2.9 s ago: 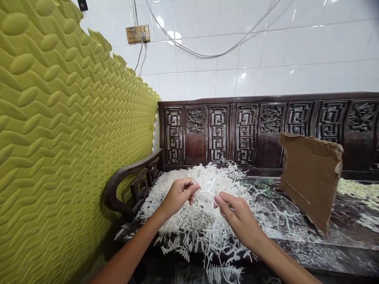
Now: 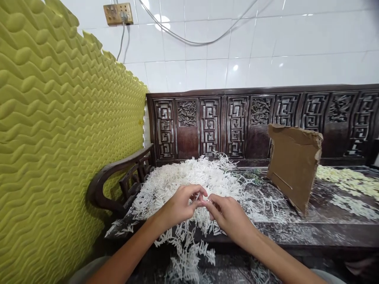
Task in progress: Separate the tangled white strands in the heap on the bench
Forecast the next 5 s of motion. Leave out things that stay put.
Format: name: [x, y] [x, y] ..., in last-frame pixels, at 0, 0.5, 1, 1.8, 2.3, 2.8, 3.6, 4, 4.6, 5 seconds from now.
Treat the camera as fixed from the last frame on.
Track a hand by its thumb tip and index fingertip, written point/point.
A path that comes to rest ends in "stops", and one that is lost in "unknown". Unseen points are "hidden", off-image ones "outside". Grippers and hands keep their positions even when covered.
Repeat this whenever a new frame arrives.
white branching plastic strand bunch: [192, 230] [194, 229] [191, 228] [188, 227] [189, 227] [199, 225] [192, 230] [192, 227] [196, 226] [197, 225]
left hand: [206, 201]/[208, 198] [194, 196]/[208, 201] [162, 165]/[162, 165] [202, 199]/[204, 192] [203, 195]/[202, 187] [204, 194]/[197, 198] [206, 196]/[197, 203] [205, 195]/[196, 204] [206, 195]/[198, 206] [204, 188]/[201, 200]

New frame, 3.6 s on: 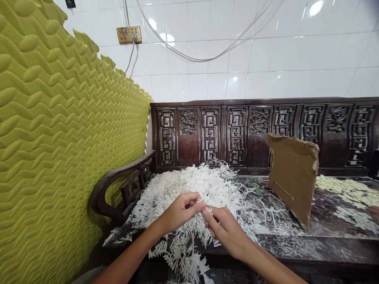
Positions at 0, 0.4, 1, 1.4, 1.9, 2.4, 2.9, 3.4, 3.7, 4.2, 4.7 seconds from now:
white branching plastic strand bunch: [192, 238] [192, 235] [196, 234] [197, 232] [187, 224] [191, 237] [192, 244] [193, 236] [191, 267] [187, 227] [195, 224]
left hand: [206, 204]/[197, 211] [205, 202]/[196, 212] [206, 203]/[198, 214] [204, 195]/[201, 208] [192, 185]/[185, 198] [203, 199]/[192, 210] [207, 207]/[194, 217] [202, 205]/[192, 215] [180, 180]/[172, 190] [191, 189]/[189, 195] [195, 195]/[196, 184]
right hand: [203, 209]/[210, 229] [202, 210]/[206, 220] [207, 206]/[211, 229] [214, 200]/[215, 220] [212, 200]/[210, 190] [202, 210]/[205, 221] [205, 220]/[212, 228] [203, 217]/[208, 228] outside [195, 213]/[195, 194] [200, 192]/[197, 199]

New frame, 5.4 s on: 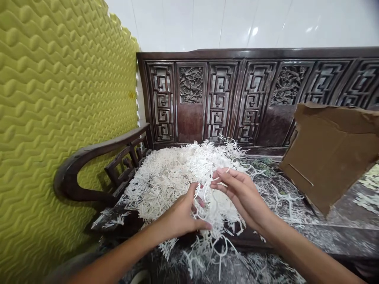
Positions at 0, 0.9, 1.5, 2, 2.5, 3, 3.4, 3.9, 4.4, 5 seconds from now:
white branching plastic strand bunch: [213, 217] [206, 238] [205, 256] [211, 245] [225, 243] [217, 239] [238, 246] [221, 242] [217, 232] [215, 228]
left hand: [210, 227]/[200, 186] [193, 191]/[202, 203] [200, 206]/[192, 224] [140, 150]/[133, 162] [200, 218]/[201, 191] [207, 211]/[196, 221] [164, 165]/[164, 161] [208, 227]/[204, 228] [198, 192]/[190, 198] [194, 164]/[185, 174]
right hand: [219, 171]/[215, 176] [200, 215]/[201, 215] [198, 239]/[215, 255] [207, 271]/[209, 267] [221, 232]/[217, 229] [221, 233]/[217, 237] [232, 233]/[233, 244] [222, 236]/[224, 245] [211, 217]/[218, 233] [204, 238]/[205, 250]

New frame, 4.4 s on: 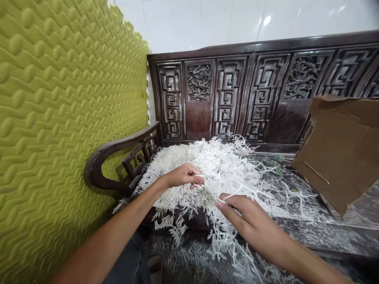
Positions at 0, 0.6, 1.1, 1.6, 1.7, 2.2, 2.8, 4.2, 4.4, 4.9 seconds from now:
white branching plastic strand bunch: [224, 217] [222, 214] [202, 224] [206, 219] [209, 214] [198, 200] [202, 201] [225, 206] [223, 203] [212, 195]
left hand: [206, 182]/[199, 189] [202, 158]/[194, 167] [194, 160]/[201, 167] [197, 162]/[186, 183] [199, 159]/[189, 178] [167, 139]/[179, 150] [187, 165]/[174, 176] [222, 188]/[217, 174] [221, 187]/[219, 184] [212, 196]/[211, 183]
right hand: [218, 203]/[225, 219] [212, 218]/[213, 230] [200, 204]/[204, 215] [202, 196]/[210, 210] [202, 194]/[209, 209] [191, 171]/[199, 184] [200, 173]/[205, 183] [223, 182]/[228, 194] [222, 178]/[222, 188] [210, 178]/[214, 179]

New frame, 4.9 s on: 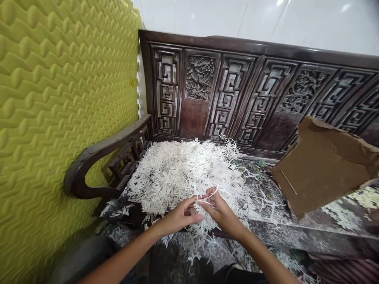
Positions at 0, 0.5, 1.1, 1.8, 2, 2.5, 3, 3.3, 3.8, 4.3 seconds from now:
white branching plastic strand bunch: [203, 215] [195, 231] [195, 237] [205, 211] [206, 204] [214, 203] [207, 203] [206, 204] [207, 197] [199, 188]
left hand: [203, 216]/[202, 197] [194, 222]/[196, 217] [188, 219]/[183, 221] [203, 191]/[199, 198] [205, 183]/[201, 190] [200, 170]/[202, 168] [209, 189]/[205, 191] [206, 189]/[197, 196] [205, 178]/[202, 186] [196, 167]/[191, 173]
right hand: [203, 201]/[205, 198] [194, 212]/[192, 212] [191, 233]/[194, 222] [201, 198]/[197, 203] [206, 190]/[205, 197] [217, 187]/[215, 194] [204, 191]/[202, 193] [204, 190]/[202, 194] [206, 180]/[206, 186] [197, 174]/[195, 178]

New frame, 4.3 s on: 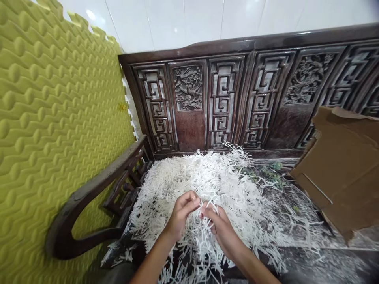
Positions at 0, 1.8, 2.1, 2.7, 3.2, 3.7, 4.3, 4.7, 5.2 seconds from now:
white branching plastic strand bunch: [207, 227] [211, 221] [211, 219] [214, 220] [224, 218] [216, 227] outside outside outside
left hand: [199, 200]/[194, 208] [194, 198]/[193, 200] [202, 203]/[204, 200] [210, 209]/[212, 217] [203, 202]/[206, 204] [213, 208]/[213, 195] [189, 243]/[189, 240] [213, 282]/[209, 238] [203, 271]/[208, 240]
right hand: [202, 207]/[201, 210] [214, 198]/[214, 200] [213, 199]/[213, 207] [209, 197]/[214, 207] [229, 185]/[232, 200] [213, 194]/[214, 198] [215, 250]/[214, 269] outside [201, 275]/[211, 266]

